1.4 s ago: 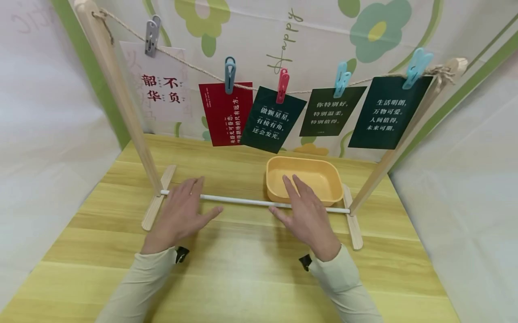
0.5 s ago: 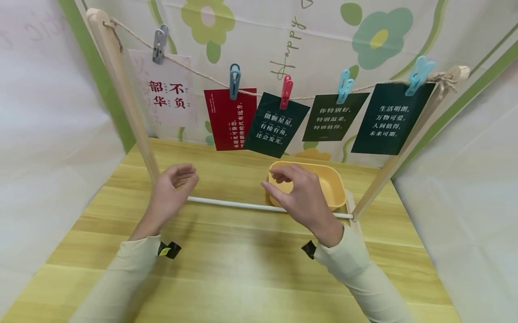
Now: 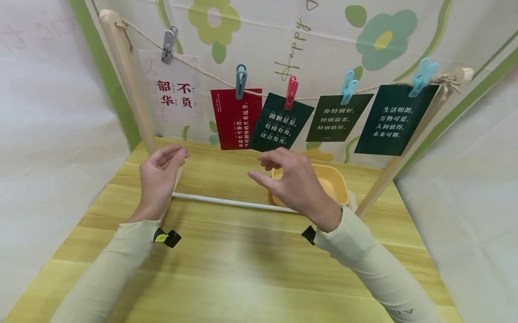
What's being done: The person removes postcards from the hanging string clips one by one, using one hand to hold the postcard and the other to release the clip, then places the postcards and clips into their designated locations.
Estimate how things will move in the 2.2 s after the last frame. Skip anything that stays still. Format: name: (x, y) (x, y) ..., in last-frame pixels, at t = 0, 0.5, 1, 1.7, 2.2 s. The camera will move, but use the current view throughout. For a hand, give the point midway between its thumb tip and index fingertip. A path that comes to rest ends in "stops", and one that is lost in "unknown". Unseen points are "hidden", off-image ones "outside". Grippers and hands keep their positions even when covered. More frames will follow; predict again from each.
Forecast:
left hand: (181, 148) (177, 130) (172, 124) (165, 127) (161, 127)
right hand: (253, 171) (233, 147) (215, 122) (193, 78) (187, 52)

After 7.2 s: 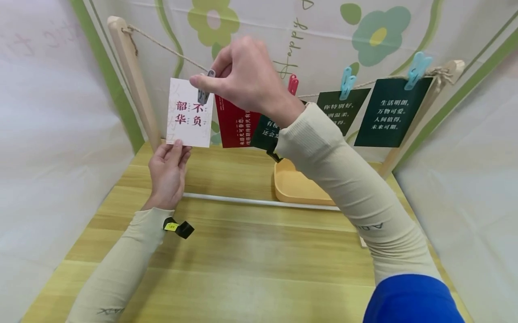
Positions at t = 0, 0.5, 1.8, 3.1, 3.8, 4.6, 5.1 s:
white postcard with red characters: (189, 113) (190, 115) (193, 122) (197, 131) (200, 140) (204, 153) (204, 160)
gray clothespin: (206, 88) (210, 98) (235, 124) (261, 148) (272, 162) (276, 173) (281, 176)
left hand: (176, 139) (177, 141) (180, 146) (186, 152) (189, 159) (194, 169) (193, 174)
right hand: (197, 81) (205, 94) (232, 121) (258, 147) (270, 162) (273, 175) (278, 178)

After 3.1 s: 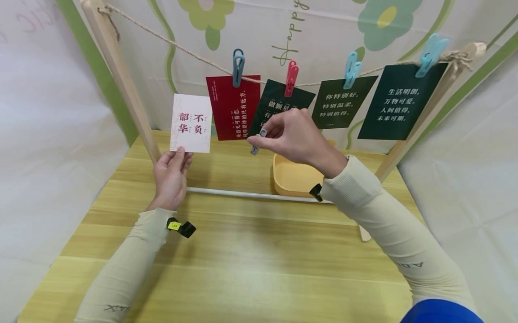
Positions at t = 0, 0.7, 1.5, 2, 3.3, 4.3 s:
white postcard with red characters: (191, 124) (194, 133) (199, 146) (199, 153) (202, 162) (206, 163)
gray clothespin: (258, 143) (270, 157) (274, 168) (279, 171) (289, 170) (292, 173)
left hand: (179, 146) (183, 153) (189, 164) (188, 168) (194, 173) (192, 179)
right hand: (255, 142) (268, 157) (271, 170) (276, 172) (288, 171) (289, 176)

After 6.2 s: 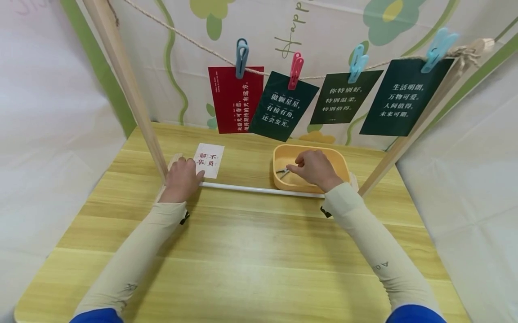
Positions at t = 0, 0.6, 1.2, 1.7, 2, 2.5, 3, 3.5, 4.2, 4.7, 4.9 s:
left hand: (195, 172) (196, 170) (197, 162) (202, 157) (201, 155) (203, 150) (205, 148) (210, 143) (218, 132) stops
right hand: (292, 167) (287, 165) (285, 165) (287, 164) (288, 163) (288, 159) (290, 154) (288, 148) (285, 138) (280, 130) (278, 127)

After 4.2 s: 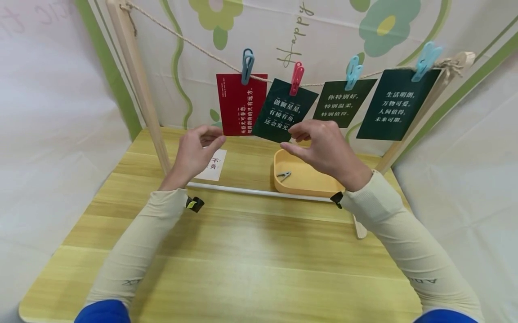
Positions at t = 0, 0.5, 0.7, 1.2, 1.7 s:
left hand: (223, 135) (225, 133) (224, 133) (215, 126) (209, 123)
right hand: (286, 141) (282, 133) (280, 129) (276, 117) (274, 108)

